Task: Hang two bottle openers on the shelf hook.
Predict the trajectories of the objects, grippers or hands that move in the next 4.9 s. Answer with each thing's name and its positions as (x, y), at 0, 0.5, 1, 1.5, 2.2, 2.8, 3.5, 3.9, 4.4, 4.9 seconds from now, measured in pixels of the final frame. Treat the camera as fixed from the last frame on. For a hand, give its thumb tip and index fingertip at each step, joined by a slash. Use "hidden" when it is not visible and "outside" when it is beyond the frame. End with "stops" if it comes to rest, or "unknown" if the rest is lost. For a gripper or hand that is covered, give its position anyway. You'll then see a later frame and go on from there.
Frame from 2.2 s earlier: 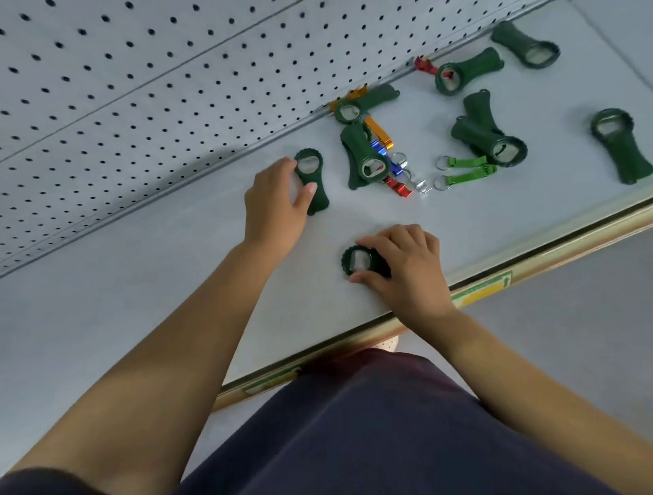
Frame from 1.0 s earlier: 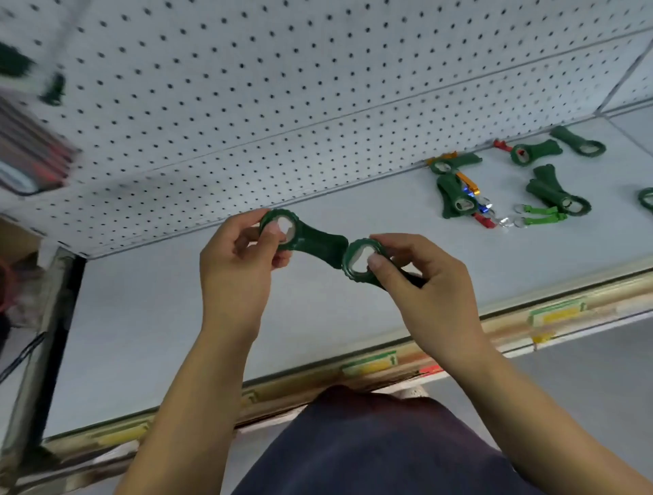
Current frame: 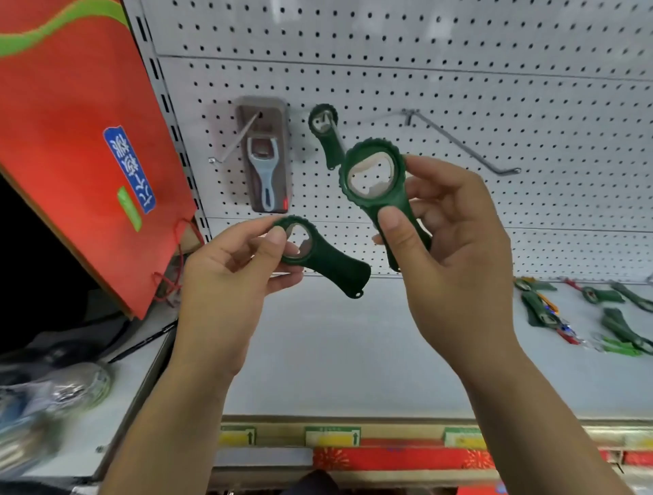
dark green bottle opener: (321, 255) (318, 259) (360, 212) (358, 192) (334, 150) (331, 138) (325, 137) stops
dark green bottle opener: (386, 202) (363, 184) (340, 172) (340, 172) hidden hidden hidden hidden hidden hidden
left hand: (277, 235)/(288, 221) (275, 237)/(285, 216) (317, 180)/(326, 159) (330, 155)/(337, 138) (320, 113)/(316, 114) (314, 103)/(310, 112) (325, 217)/(320, 190) (377, 318)/(369, 281) (484, 353)/(469, 318) (570, 345)/(539, 318)
right hand: (385, 216)/(408, 168) (363, 190)/(374, 162) (420, 149)/(397, 150) (388, 177)/(373, 156) (358, 188)/(354, 160) (356, 199)/(354, 161) (379, 254)/(397, 204) (429, 329)/(445, 297) (536, 367)/(545, 351) (651, 361)/(651, 353)

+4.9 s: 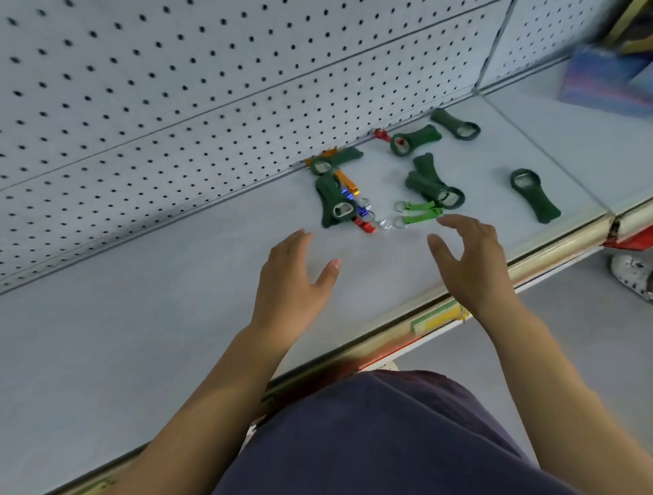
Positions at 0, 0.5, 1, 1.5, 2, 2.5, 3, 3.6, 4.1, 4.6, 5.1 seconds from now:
dark green bottle opener: (335, 198) (335, 198) (328, 194) (345, 207) (347, 209) (290, 250) (104, 354) outside hidden hidden hidden
dark green bottle opener: (435, 190) (435, 190) (427, 176) (399, 200) (384, 243) (335, 266) (149, 346) outside hidden hidden hidden
left hand: (335, 261)/(308, 230) (358, 209)/(324, 203) (339, 207)/(320, 207) (314, 208)/(306, 203) (332, 214)/(319, 211) (263, 255)/(257, 255) (55, 342)/(45, 338) outside unknown
right hand: (432, 236)/(439, 219) (440, 200)/(453, 187) (450, 169)/(453, 174) (425, 180)/(422, 188) (410, 223)/(408, 232) (348, 225)/(340, 234) (169, 308)/(163, 310) outside unknown

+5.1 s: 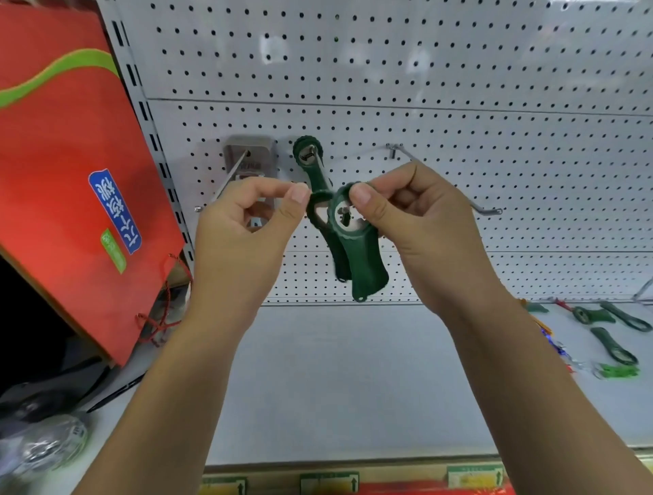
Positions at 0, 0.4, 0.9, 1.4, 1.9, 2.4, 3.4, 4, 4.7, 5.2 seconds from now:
dark green bottle opener: (331, 233) (324, 212) (322, 202) hidden hidden hidden hidden hidden hidden hidden
dark green bottle opener: (358, 241) (348, 247) (333, 208) (322, 178) (318, 172) (312, 165) stops
dark green bottle opener: (527, 331) (527, 331) (527, 331) (527, 331) (527, 331) (527, 331) (527, 331) (527, 331) (527, 330) (541, 324)
dark green bottle opener: (613, 345) (613, 345) (613, 345) (613, 345) (613, 345) (613, 345) (613, 345) (613, 345) (620, 326) (626, 343)
left hand: (299, 184)/(303, 191) (319, 206)/(318, 209) (311, 172)/(309, 183) (308, 149)/(302, 160) (302, 159)/(297, 154) (334, 281)/(321, 242) (571, 362)/(540, 333) (543, 336)/(515, 332) (533, 334)/(522, 344) (544, 331)/(545, 333)
right hand: (353, 195)/(371, 196) (341, 193)/(346, 207) (342, 213)/(344, 211) (341, 214)/(343, 215) (346, 225)/(349, 204) (388, 300)/(393, 269) (639, 375)/(637, 368) (609, 347)/(624, 346) (624, 332)/(629, 339) (626, 331)/(624, 338)

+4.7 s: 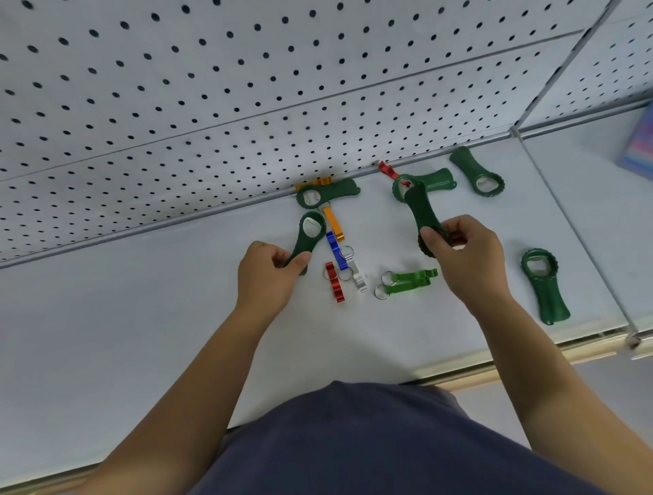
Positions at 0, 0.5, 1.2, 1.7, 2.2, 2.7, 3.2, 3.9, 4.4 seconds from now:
dark green bottle opener: (307, 240) (256, 270) outside outside outside outside hidden outside outside
dark green bottle opener: (426, 217) (360, 294) outside outside hidden hidden hidden hidden hidden
left hand: (307, 250)/(293, 266) (244, 292)/(253, 289) outside outside outside unknown
right hand: (427, 229)/(432, 237) (366, 272)/(366, 281) outside outside unknown

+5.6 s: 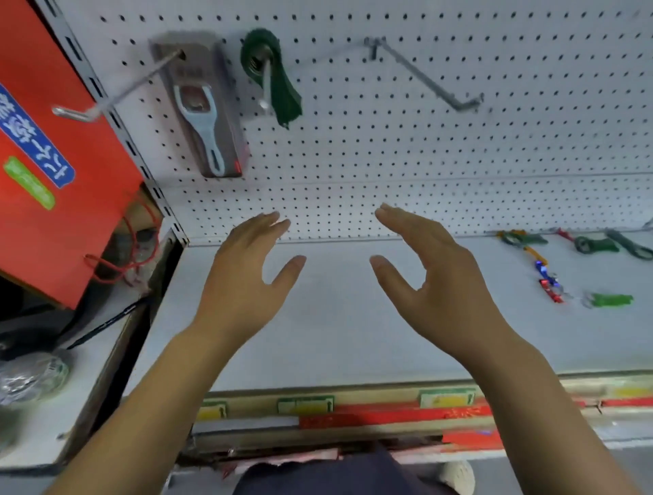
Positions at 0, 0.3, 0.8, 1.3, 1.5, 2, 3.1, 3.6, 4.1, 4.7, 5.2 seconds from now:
dark green bottle opener: (522, 239) (522, 239) (522, 239) (522, 239) (522, 239) (518, 240) (562, 240) (466, 233) (288, 226) (253, 198) (224, 195)
dark green bottle opener: (596, 245) (596, 245) (596, 245) (596, 245) (596, 245) (596, 243) (614, 247) (519, 241) (337, 232) (256, 122) (255, 122)
left hand: (298, 256)/(285, 222) (402, 299)/(386, 263) (535, 300)/(519, 272) (540, 254)/(514, 240) (522, 241)/(499, 235) (510, 235)/(495, 234) (544, 232)/(546, 232) (454, 216)/(450, 221) (255, 206)/(260, 207) (196, 170)/(202, 167) (158, 146)/(164, 137)
right hand: (376, 259)/(378, 211) (455, 299)/(456, 263) (605, 326)/(606, 306) (633, 271)/(629, 258) (612, 253)/(610, 241) (586, 251)/(588, 235) (611, 251)/(604, 235) (515, 250)/(511, 227) (342, 245)/(337, 218) (294, 153)/(302, 115) (294, 140)/(284, 110)

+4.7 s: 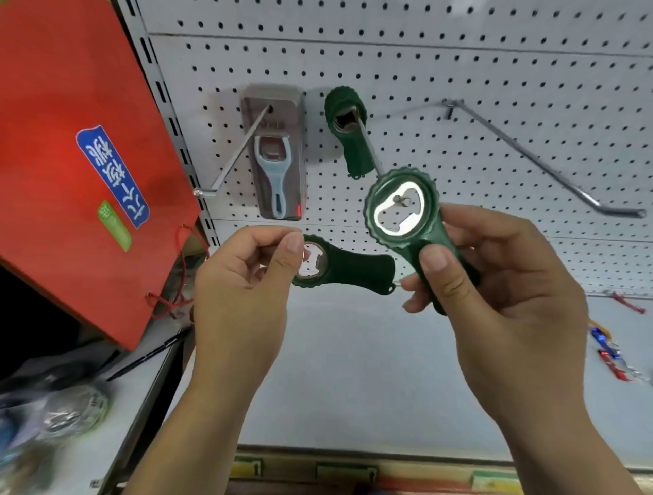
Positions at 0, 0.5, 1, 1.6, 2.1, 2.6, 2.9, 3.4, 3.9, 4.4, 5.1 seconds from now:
dark green bottle opener: (342, 266) (326, 270) (418, 254) (374, 196) (360, 160) (353, 144) (354, 138) (354, 138) hidden hidden hidden
dark green bottle opener: (420, 235) (387, 214) (390, 211) (367, 200) hidden hidden hidden hidden hidden hidden hidden
left hand: (294, 238)/(303, 237) (278, 226)/(285, 216) (387, 179)/(400, 177) (376, 142)/(371, 136) (368, 105)/(362, 109) (354, 106)/(356, 99) (343, 143)/(338, 114) (421, 310)/(407, 273) (606, 354)/(583, 320) outside outside
right hand: (434, 255)/(447, 216) (408, 223)/(406, 195) (523, 191)/(460, 183) (415, 223)/(398, 192) (412, 228)/(395, 191) (399, 249)/(400, 191) (408, 275)/(417, 214) (484, 361)/(497, 315) outside outside outside

